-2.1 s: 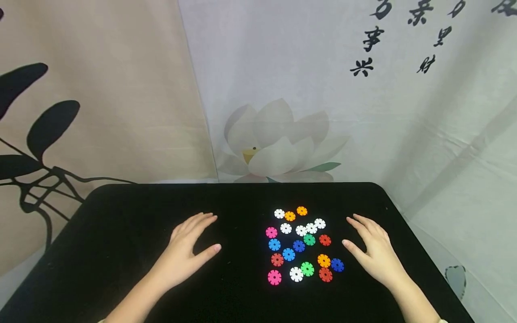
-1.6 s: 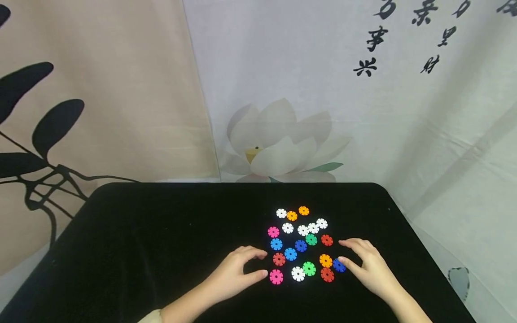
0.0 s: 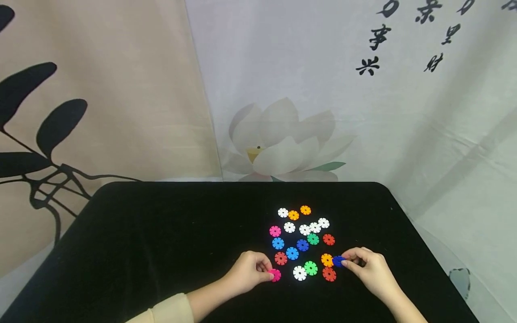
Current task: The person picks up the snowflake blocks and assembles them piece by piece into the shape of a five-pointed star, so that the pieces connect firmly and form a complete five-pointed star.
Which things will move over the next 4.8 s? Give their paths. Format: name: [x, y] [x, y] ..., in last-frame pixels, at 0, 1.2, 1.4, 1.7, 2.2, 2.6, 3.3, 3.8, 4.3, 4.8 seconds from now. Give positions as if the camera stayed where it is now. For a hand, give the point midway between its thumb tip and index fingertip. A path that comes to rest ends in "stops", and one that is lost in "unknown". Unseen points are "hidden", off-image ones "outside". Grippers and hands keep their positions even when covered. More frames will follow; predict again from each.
pink snowflake block: [275, 275] [269, 237] [268, 235] [270, 239] [271, 243] [273, 245] [274, 240] [262, 232] stops
dark blue snowflake block: [338, 261] [308, 232] [301, 232] [293, 236] [287, 240] [287, 243] [285, 240] [271, 237] [272, 239] [274, 240]
left hand: [269, 274] [262, 230] [262, 229] [264, 232] [265, 235] [267, 238] [267, 235] [256, 230] stops
right hand: [337, 261] [308, 232] [302, 232] [295, 237] [289, 242] [286, 245] [285, 244] [305, 228] [325, 232] [326, 239]

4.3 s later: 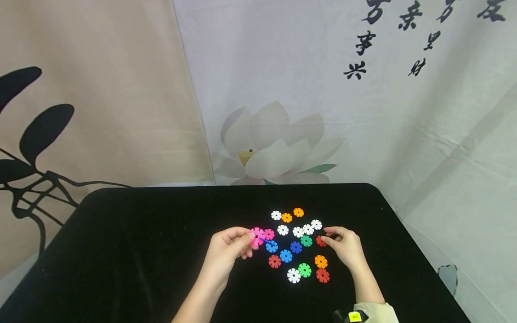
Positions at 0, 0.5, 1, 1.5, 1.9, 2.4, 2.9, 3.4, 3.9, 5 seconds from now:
pink snowflake block: [256, 237] [257, 238] [258, 240] [266, 246] [268, 249] [269, 250] [274, 256] stops
dark blue snowflake block: [266, 242] [267, 243] [267, 245] [276, 252] [279, 256] [281, 258] [286, 263] stops
red snowflake block: [322, 241] [322, 242] [313, 226] [289, 243] [280, 250] [278, 253] [292, 269] [288, 267] [291, 269] [287, 267]
left hand: [249, 234] [250, 235] [252, 235] [259, 240] [262, 243] [264, 245] [268, 251] stops
right hand: [318, 234] [319, 241] [311, 225] [290, 241] [284, 245] [282, 248] [283, 254] [281, 254] [281, 253] [282, 250]

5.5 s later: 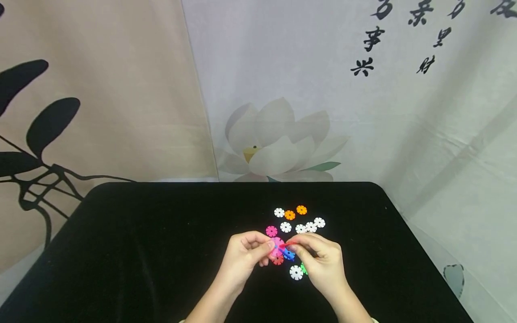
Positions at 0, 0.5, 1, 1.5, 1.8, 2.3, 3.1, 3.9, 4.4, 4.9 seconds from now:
pink snowflake block: [276, 248] [276, 250] [276, 249] [276, 247] [279, 247] [275, 245] [269, 238] [215, 229] [209, 230] [210, 231]
dark blue snowflake block: [288, 254] [288, 256] [288, 255] [288, 255] [290, 253] [286, 252] [279, 246] [224, 233] [217, 232] [216, 233]
red snowflake block: [285, 245] [286, 247] [285, 246] [286, 245] [290, 242] [290, 241] [280, 236] [224, 226] [218, 227] [219, 226]
orange snowflake block: hidden hidden hidden hidden hidden [322, 258] [322, 258] [322, 258] [326, 258] [324, 243]
left hand: [270, 243] [272, 245] [272, 245] [271, 244] [273, 242] [268, 241] [261, 234] [209, 225] [202, 221] [257, 242]
right hand: [284, 244] [282, 246] [282, 246] [282, 246] [286, 242] [286, 240] [289, 231] [317, 255] [321, 255] [318, 240]

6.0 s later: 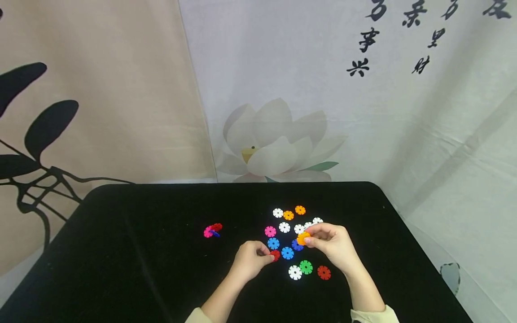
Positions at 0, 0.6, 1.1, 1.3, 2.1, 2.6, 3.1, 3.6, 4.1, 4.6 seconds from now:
orange snowflake block: [304, 239] [298, 234] [290, 242] [287, 243] [283, 244] [280, 242] [267, 244] [266, 239] [266, 241] [266, 245]
red snowflake block: [275, 256] [275, 244] [275, 247] [274, 248] [273, 245] [270, 239] [259, 236] stops
left hand: [267, 256] [269, 243] [269, 246] [269, 247] [271, 244] [265, 235] [255, 230] [253, 231] [253, 234] [253, 235]
right hand: [300, 236] [297, 233] [289, 240] [289, 242] [283, 243] [280, 245] [306, 227] [308, 236] stops

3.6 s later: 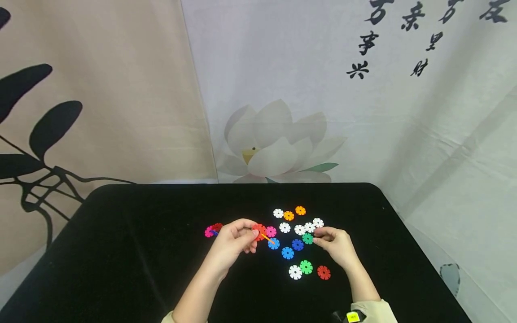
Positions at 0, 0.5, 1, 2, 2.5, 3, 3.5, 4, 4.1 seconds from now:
orange snowflake block: [267, 238] [267, 240] [268, 243] [275, 252] [277, 253] [278, 254] [278, 254] [246, 234] [234, 228]
red snowflake block: [258, 232] [259, 234] [259, 236] [267, 244] [270, 245] [270, 246] [270, 246] [239, 227] [226, 222]
teal green snowflake block: [308, 239] [308, 238] [309, 237] [287, 240] [284, 243] [282, 245] [280, 244] [250, 225] [238, 220]
left hand: [254, 230] [254, 233] [254, 235] [262, 240] [265, 241] [266, 242] [266, 241] [234, 224] [221, 220]
right hand: [309, 237] [305, 239] [307, 238] [287, 241] [284, 244] [281, 247] [279, 247] [296, 231] [302, 230]

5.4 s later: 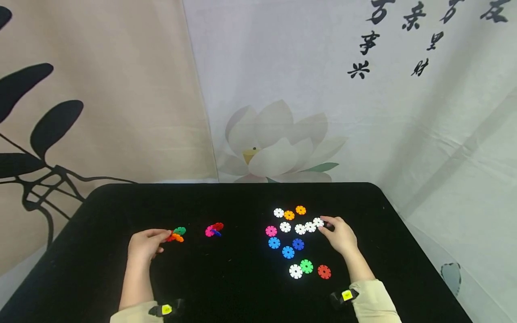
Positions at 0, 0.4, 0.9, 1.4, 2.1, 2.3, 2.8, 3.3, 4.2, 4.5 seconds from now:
white snowflake block: [318, 223] [320, 224] [317, 225] [317, 234] [316, 238] [313, 237] [300, 247] [293, 254] stops
light blue snowflake block: [274, 242] [274, 242] [274, 242] [274, 242] [274, 243] [274, 244] [277, 255] [279, 258] [283, 261] [284, 256]
left hand: [163, 232] [171, 217] [236, 225] [268, 239] [269, 243] [268, 243] [271, 251] [273, 253] [277, 257] [278, 252]
right hand: [315, 223] [318, 225] [315, 226] [315, 235] [314, 239] [312, 238] [300, 247] [292, 256] stops

